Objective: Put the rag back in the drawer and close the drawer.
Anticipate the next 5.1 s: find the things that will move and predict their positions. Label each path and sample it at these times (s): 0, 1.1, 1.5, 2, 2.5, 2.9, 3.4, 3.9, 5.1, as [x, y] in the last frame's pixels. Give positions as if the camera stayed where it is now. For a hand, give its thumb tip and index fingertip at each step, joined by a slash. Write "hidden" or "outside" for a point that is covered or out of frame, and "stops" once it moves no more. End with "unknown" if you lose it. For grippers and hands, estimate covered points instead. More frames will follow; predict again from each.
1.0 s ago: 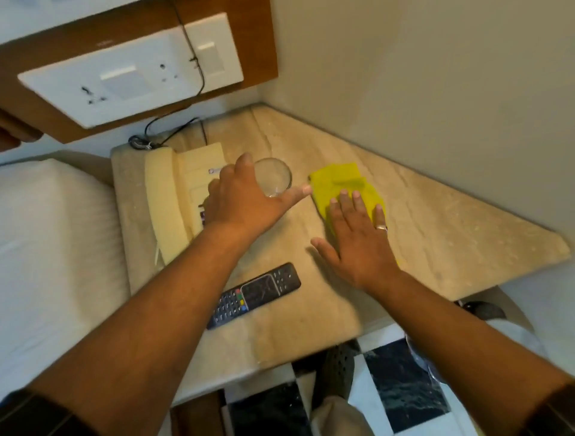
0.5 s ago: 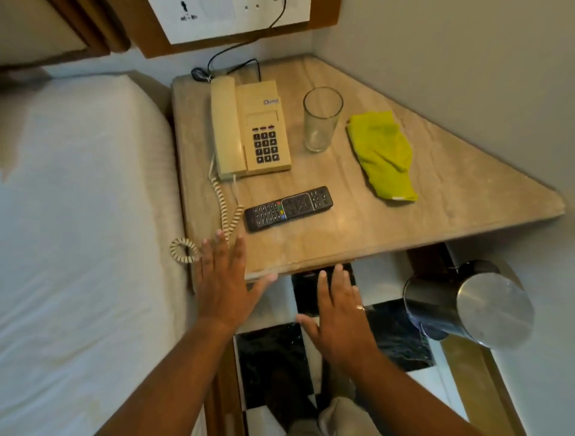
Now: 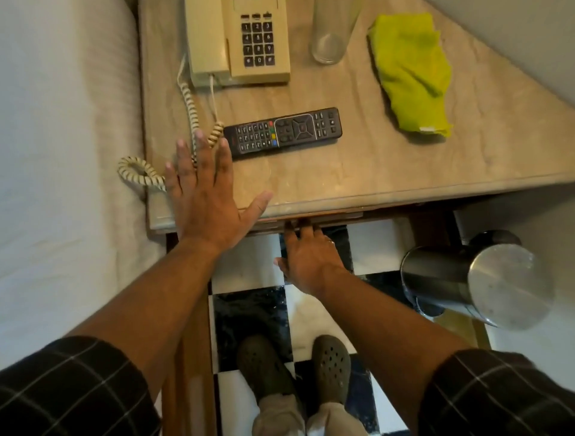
yellow-green rag: [411, 72] [411, 72] [411, 72] [404, 69] [432, 101] [402, 123] [292, 259] [292, 250] [292, 242]
wooden drawer: [292, 223] [292, 256] [301, 268] [293, 276] stops
left hand: [267, 193]/[219, 140] [266, 194]/[220, 139] [311, 205]/[280, 146] [386, 93]/[365, 58] [413, 89]/[386, 82] [344, 136]/[345, 123] [253, 260]/[248, 254] [281, 263]/[246, 238] [284, 305]/[253, 207]
right hand: [277, 257]/[291, 220] [283, 336]/[299, 301] [371, 265]/[374, 259] [424, 96]/[431, 110] [457, 102]/[468, 94] [438, 127]/[432, 112] [323, 249]/[327, 243] [314, 252]/[336, 234] [323, 299]/[326, 204]

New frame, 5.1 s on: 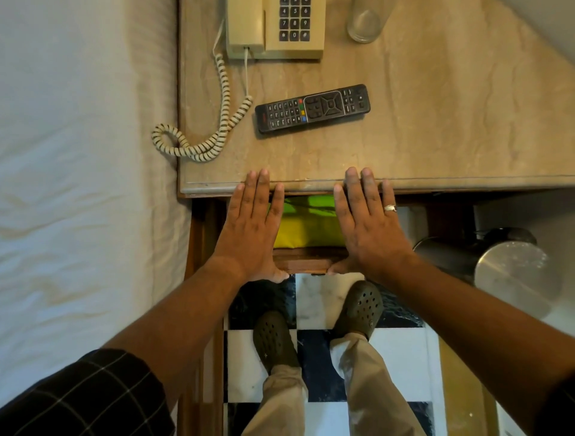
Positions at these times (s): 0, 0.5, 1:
wooden drawer: [307, 247] [308, 221] [306, 199]
left hand: [293, 274]/[274, 181] [287, 240]/[272, 153] [271, 185]/[273, 145]
right hand: [330, 272]/[343, 185] [334, 242]/[341, 159] [349, 185]/[344, 156]

